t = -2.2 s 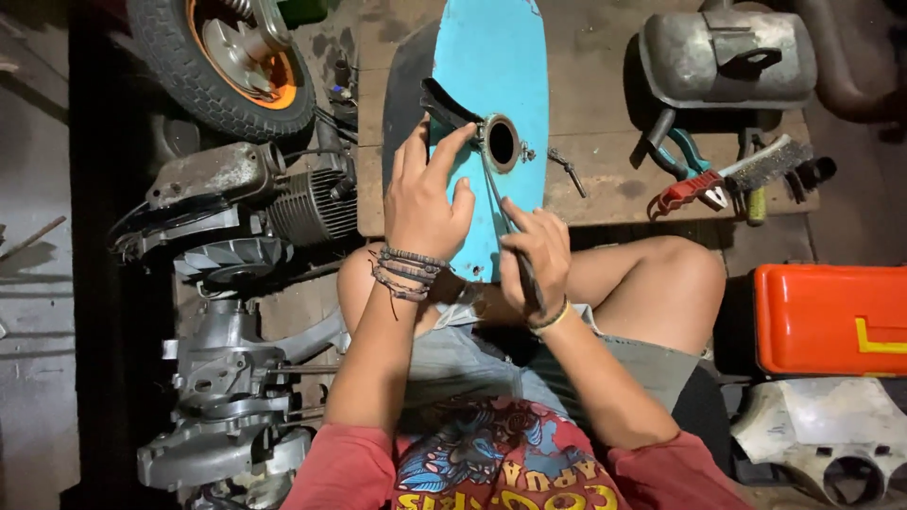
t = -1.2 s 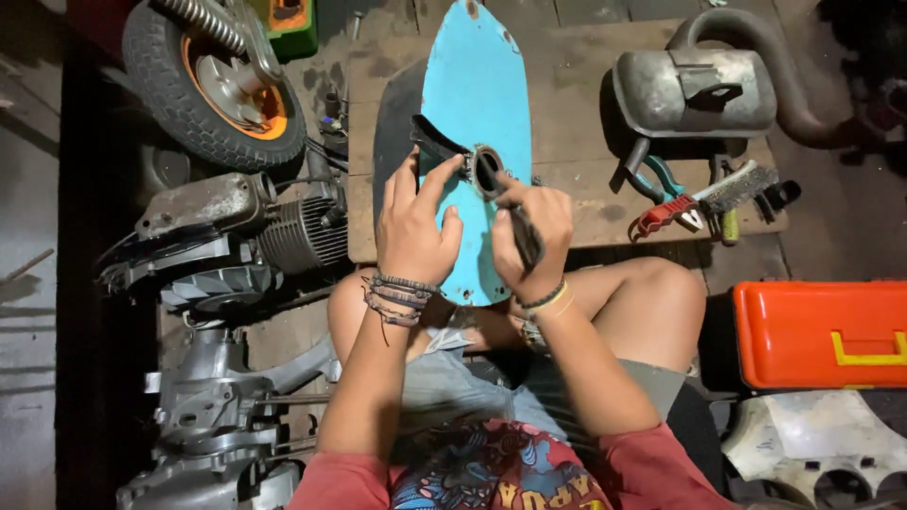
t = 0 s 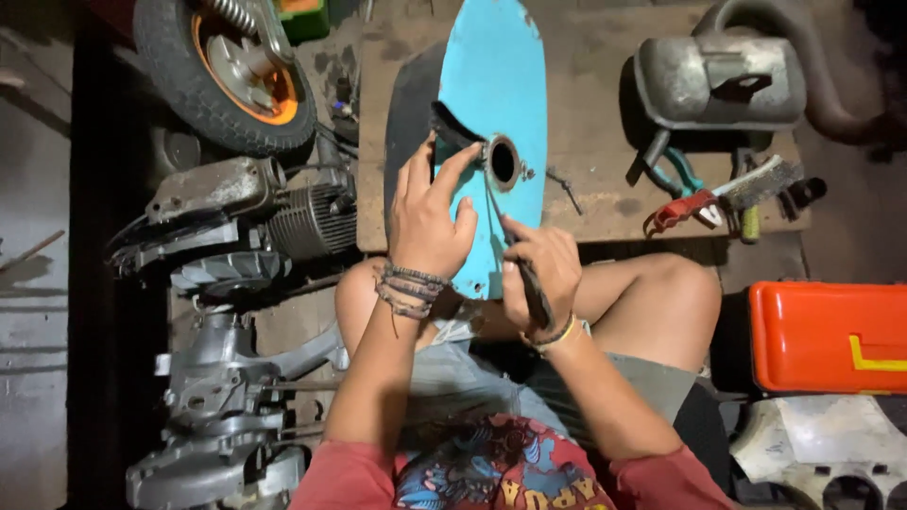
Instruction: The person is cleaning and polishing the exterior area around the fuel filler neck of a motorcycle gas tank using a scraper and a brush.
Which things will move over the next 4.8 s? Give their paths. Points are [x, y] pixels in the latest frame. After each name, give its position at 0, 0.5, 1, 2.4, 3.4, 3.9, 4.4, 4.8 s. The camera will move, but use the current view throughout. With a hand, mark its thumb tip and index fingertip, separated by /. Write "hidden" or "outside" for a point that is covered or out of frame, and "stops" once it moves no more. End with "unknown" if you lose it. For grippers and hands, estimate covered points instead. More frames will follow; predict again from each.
dark metal scraper with a thin pointed end: [516, 255] [516, 249] [529, 244] [552, 193] [579, 152] [590, 150] [596, 148] [573, 181]
right hand: [505, 258]/[505, 259] [504, 243]/[503, 243] [519, 236]/[516, 240] [535, 187]/[533, 198] [577, 154]/[579, 157] [581, 147]/[586, 145] [585, 145]/[589, 141] [560, 180]/[562, 184]

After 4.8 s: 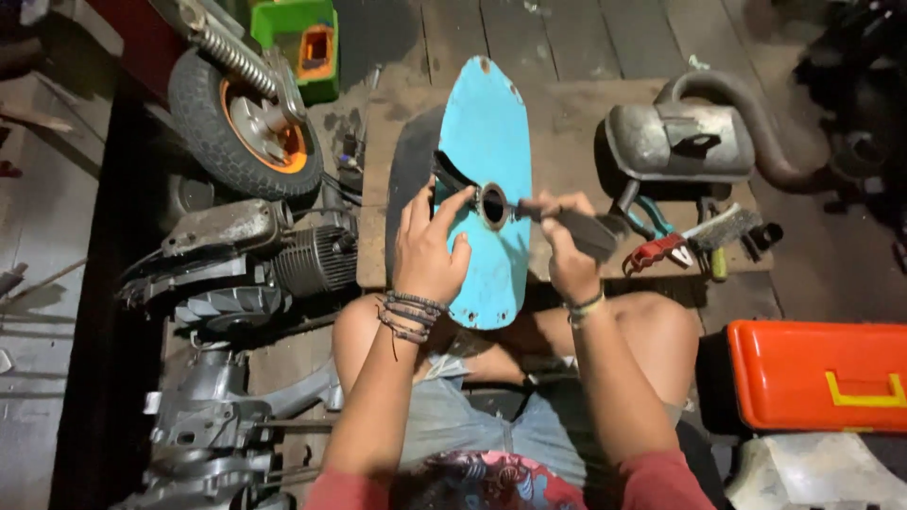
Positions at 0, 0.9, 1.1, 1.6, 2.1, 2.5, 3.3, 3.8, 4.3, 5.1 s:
dark metal scraper with a thin pointed end: [557, 220] [562, 272] [566, 272] [571, 266] [583, 263] [578, 267] [529, 294] [512, 286] [508, 295] [514, 289]
right hand: [545, 219]/[547, 222] [562, 272]/[562, 276] [564, 272]/[566, 276] [566, 262]/[568, 264] [582, 263]/[587, 264] [576, 269]/[581, 273] [520, 296]/[524, 299] [502, 283]/[502, 286] [501, 295]/[498, 298] [508, 284]/[506, 295]

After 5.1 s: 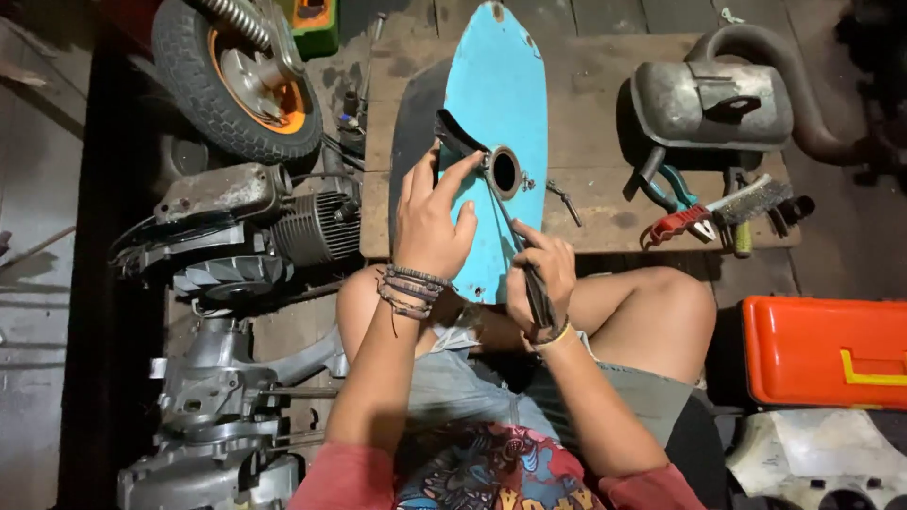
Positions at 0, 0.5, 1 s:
dark metal scraper with a thin pointed end: [524, 259] [522, 260] [523, 240]
right hand: [519, 254]/[516, 265] [511, 263]/[512, 267] [510, 239]/[511, 241]

